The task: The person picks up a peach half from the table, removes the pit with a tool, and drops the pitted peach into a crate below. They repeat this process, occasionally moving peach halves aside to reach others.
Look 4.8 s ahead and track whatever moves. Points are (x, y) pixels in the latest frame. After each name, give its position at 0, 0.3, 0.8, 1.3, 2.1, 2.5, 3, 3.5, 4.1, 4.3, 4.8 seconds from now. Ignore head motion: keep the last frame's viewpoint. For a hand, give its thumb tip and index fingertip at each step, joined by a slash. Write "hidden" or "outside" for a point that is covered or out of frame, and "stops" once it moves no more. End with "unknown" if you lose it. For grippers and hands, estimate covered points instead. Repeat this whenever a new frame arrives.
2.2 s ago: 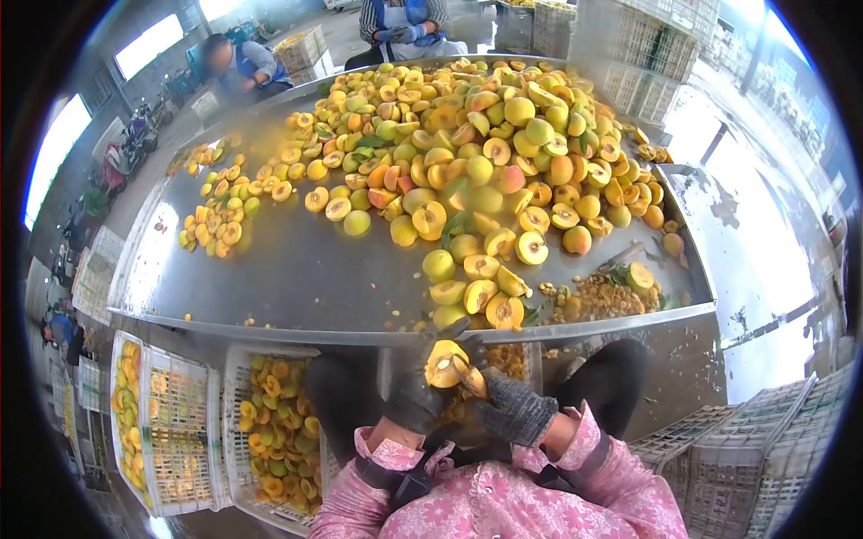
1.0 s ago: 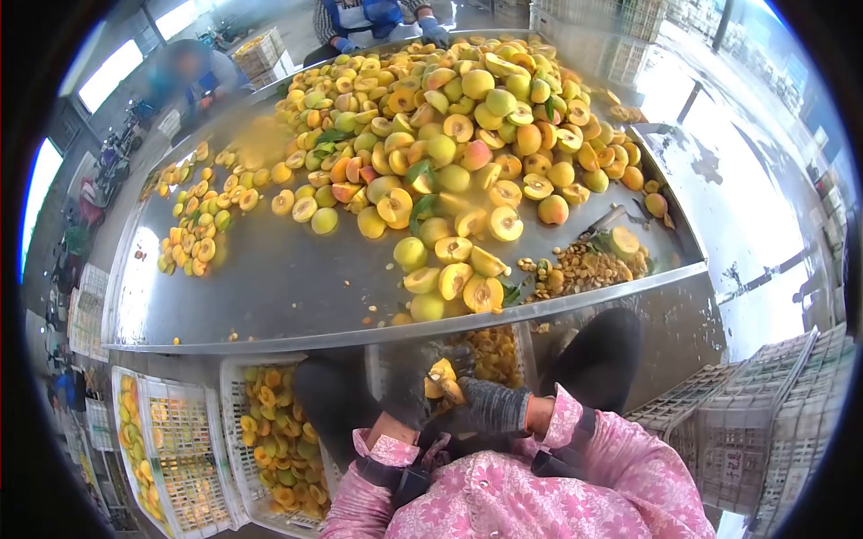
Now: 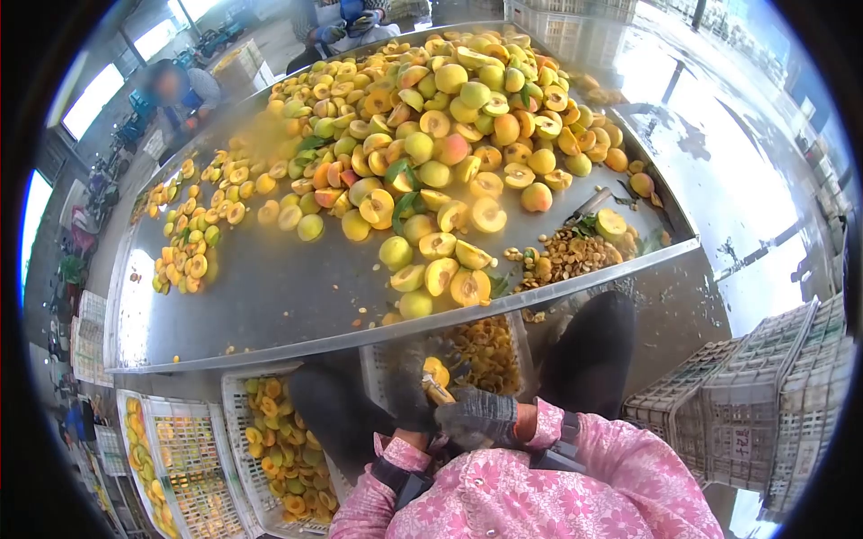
wooden-handled pitting tool: (438, 392) (446, 392) hidden hidden (477, 352) (477, 313) (477, 312) (459, 312) (446, 350) (438, 349) (432, 350)
yellow peach half: (434, 373) (437, 371) (250, 411) hidden hidden hidden hidden hidden hidden hidden hidden
green-skinned peach half: (395, 253) (395, 253) (395, 253) (395, 246) (397, 306) (452, 334) hidden hidden (411, 340) (415, 343) (421, 341)
left hand: (410, 361)/(429, 342) (419, 361)/(430, 342) (233, 394)/(233, 383) (399, 246)/(382, 236) (372, 271)/(408, 259) (448, 315)/(459, 290) (453, 331)/(460, 314) (435, 322)/(440, 317) (399, 322)/(409, 302) (405, 326)/(421, 302) (392, 322)/(417, 307)
right hand: (442, 421)/(441, 424) (454, 408)/(445, 418) (452, 414)/(447, 398) (476, 407)/(475, 400) (472, 381)/(471, 368) (461, 342)/(465, 326) (456, 346)/(456, 334) (440, 345)/(445, 327) (444, 380)/(443, 361) (441, 378)/(434, 352) (426, 387)/(412, 338)

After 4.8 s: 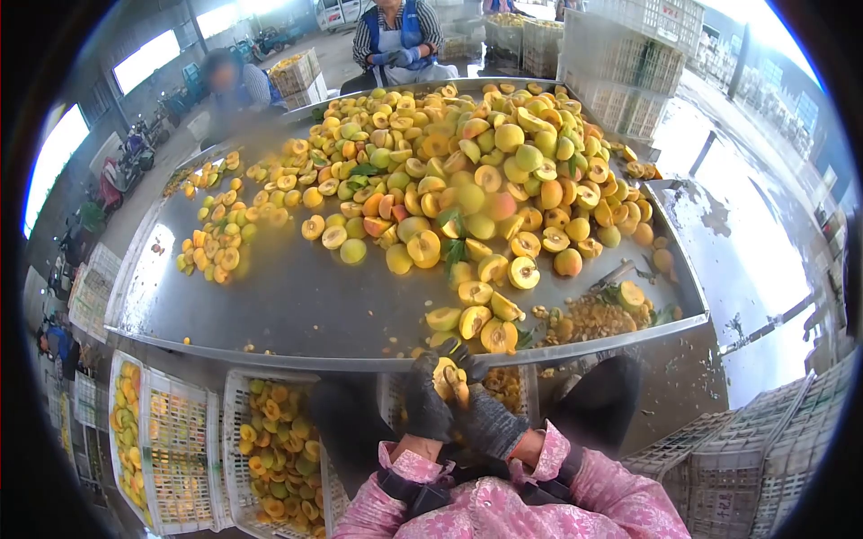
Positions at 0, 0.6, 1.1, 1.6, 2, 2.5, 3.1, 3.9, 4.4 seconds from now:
wooden-handled pitting tool: (458, 387) (450, 401) (436, 412) (427, 410) (428, 410) (431, 414) (433, 425) (459, 422) (472, 418)
green-skinned peach half: (446, 377) (439, 390) (432, 401) (427, 403) (428, 401) (432, 402) (433, 403) (433, 406) hidden
left hand: (428, 356)/(452, 346) (443, 378)/(449, 371) (436, 396)/(426, 382) (424, 391)/(419, 385) (413, 387)/(419, 386) (413, 379)/(423, 386) (422, 388)/(426, 399) (439, 411)/(442, 392) (265, 410)/(244, 399)
right hand: (446, 420)/(443, 373) (445, 428)/(441, 406) (436, 438)/(437, 420) (426, 432)/(422, 421) (425, 440)/(424, 432) (427, 441)/(426, 436) (431, 447)/(428, 445) (458, 444)/(454, 436) (477, 441)/(480, 431)

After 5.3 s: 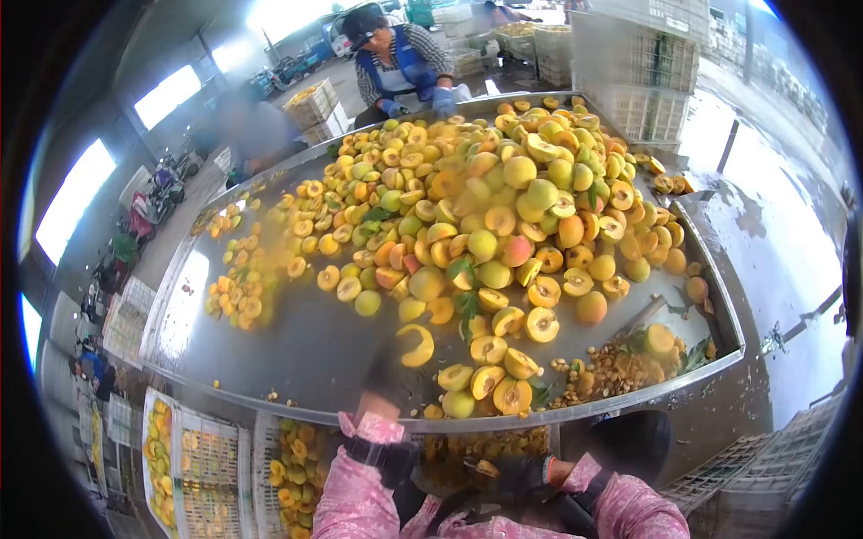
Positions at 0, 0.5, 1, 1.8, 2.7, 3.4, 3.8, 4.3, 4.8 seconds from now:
wooden-handled pitting tool: (483, 468) (465, 455) (461, 454) (465, 464) (470, 481) (497, 470) (502, 467) (510, 456) (481, 459)
large yellow peach half: (414, 345) (440, 439) (448, 444) (451, 455) (463, 454) (308, 449) hidden hidden hidden
yellow-green peach half: (454, 377) (454, 377) (454, 377) (454, 377) (454, 377) (454, 377) (458, 376) (435, 397) (446, 448)
left hand: (414, 336)/(427, 317) (419, 413)/(448, 403) (427, 427)/(453, 417) (463, 457)/(452, 433) (447, 436)/(466, 431) (314, 435)/(308, 422) (441, 374)/(431, 362) (433, 391)/(440, 378) (451, 434)/(467, 414)
right hand: (490, 487)/(487, 477) (462, 482)/(461, 462) (455, 476)/(452, 449) (456, 495)/(452, 477) (469, 498)/(460, 496) (496, 495)/(492, 487) (496, 489)/(495, 482) (498, 480)/(493, 466) (477, 485)/(480, 470)

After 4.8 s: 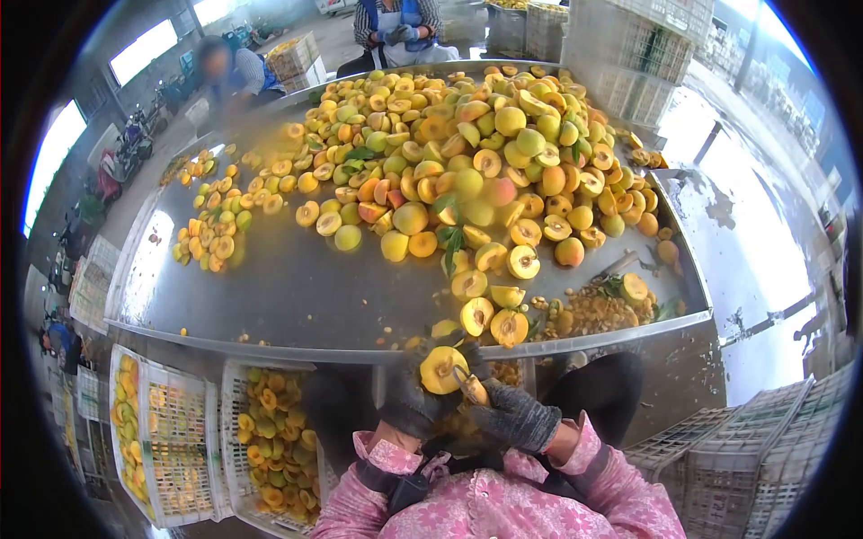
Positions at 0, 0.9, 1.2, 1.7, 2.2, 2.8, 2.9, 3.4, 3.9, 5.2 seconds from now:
wooden-handled pitting tool: (472, 387) (462, 386) (461, 400) (457, 412) (473, 406) (471, 411) (477, 408) (505, 376) (477, 379) (456, 403)
yellow-green peach half: (442, 369) (446, 380) (448, 388) (451, 395) (417, 397) hidden hidden hidden hidden hidden
orange-yellow peach half: (476, 317) (476, 317) (476, 317) (476, 317) (476, 317) (476, 317) (477, 316) (450, 345) (445, 377) (447, 389)
left hand: (448, 354)/(461, 336) (420, 357)/(452, 342) (451, 377)/(455, 364) (443, 380)/(446, 374) (414, 386)/(416, 373) (410, 322)/(406, 306) (470, 315)/(467, 293) (453, 341)/(451, 328) (452, 364)/(466, 351) (451, 391)/(448, 371)
right hand: (470, 414)/(471, 400) (458, 417)/(450, 394) (455, 431)/(451, 410) (457, 435)/(449, 434) (474, 433)/(462, 430) (476, 441)/(473, 433) (478, 436)/(479, 433) (493, 401)/(486, 392) (464, 406)/(464, 391) (447, 429)/(445, 420)

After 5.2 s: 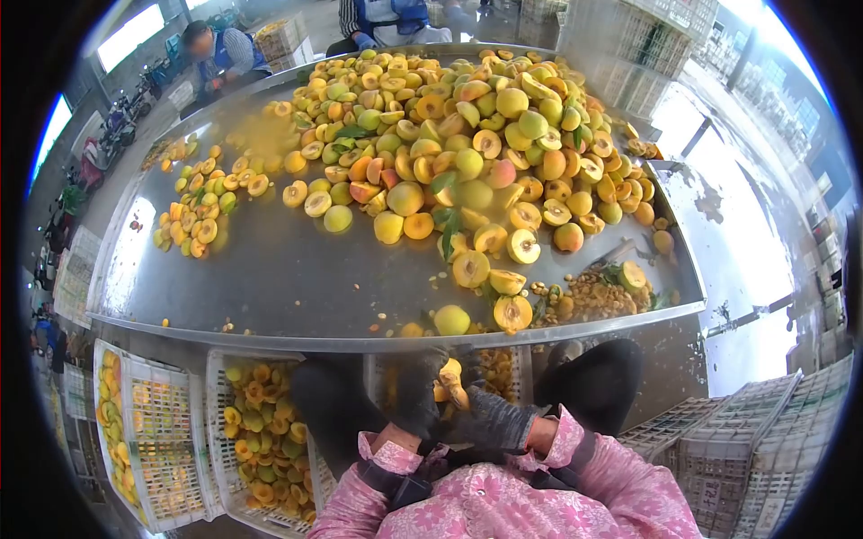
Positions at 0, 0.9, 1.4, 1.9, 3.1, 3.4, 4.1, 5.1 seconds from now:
wooden-handled pitting tool: (456, 392) (460, 402) (472, 398) hidden (476, 374) (472, 376) (464, 377) (453, 384)
orange-yellow peach half: (448, 379) (451, 383) (296, 398) hidden hidden hidden hidden hidden
green-skinned peach half: (452, 321) (452, 321) (452, 321) (452, 321) (444, 351) (449, 364) (453, 366) (449, 373)
left hand: (455, 381)/(451, 360) (440, 370)/(455, 366) (275, 382)/(283, 360) (378, 322)/(370, 311) (426, 325)/(447, 309) (455, 349)/(470, 333) (434, 345)/(457, 333) (446, 364)/(454, 345)
right hand: (447, 420)/(444, 410) (468, 426)/(452, 429) (474, 427)/(462, 417) (463, 438)/(464, 422) (473, 405)/(472, 384) (465, 405)/(468, 386) (453, 409)/(453, 379) (446, 417)/(448, 386)

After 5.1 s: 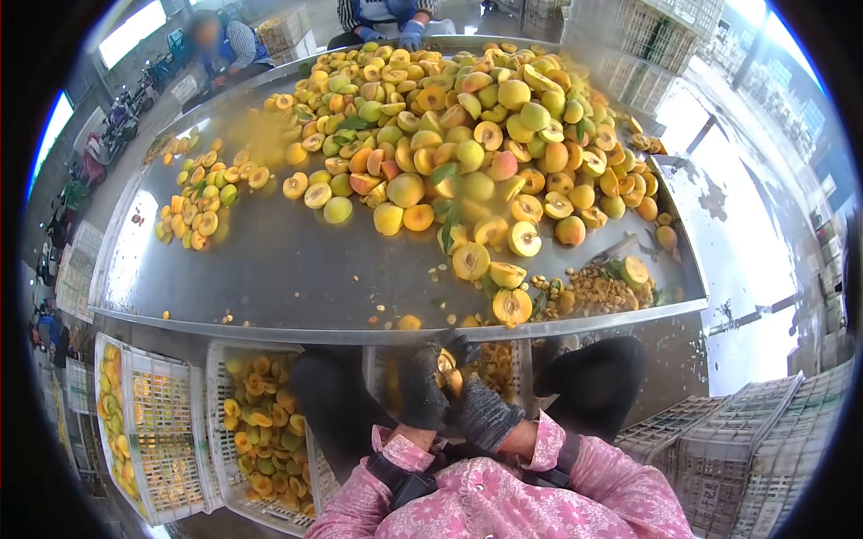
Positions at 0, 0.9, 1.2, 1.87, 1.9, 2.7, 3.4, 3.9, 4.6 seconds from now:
wooden-handled pitting tool: (452, 377) (437, 410) (440, 413) (454, 396) (455, 395) (479, 378) (488, 364) (459, 370) (449, 388)
green-skinned peach half: (446, 367) (430, 394) (435, 393) (420, 380) (419, 379) hidden hidden hidden hidden
yellow peach half: (471, 261) (471, 261) (471, 261) (471, 261) (471, 261) (479, 260) (422, 326) (432, 363) (433, 374)
left hand: (443, 357)/(452, 338) (422, 377)/(443, 374) (419, 372)/(442, 369) (443, 386)/(446, 377) (435, 384)/(438, 375) (478, 265)/(483, 234) (441, 326)/(438, 299) (414, 344)/(434, 328) (451, 374)/(447, 346)
right hand: (443, 410)/(446, 380) (447, 432)/(433, 434) (447, 438)/(436, 435) (461, 417)/(453, 421) (462, 416)/(454, 420) (473, 408)/(474, 400) (483, 397)/(483, 376) (456, 404)/(454, 377) (438, 418)/(435, 400)

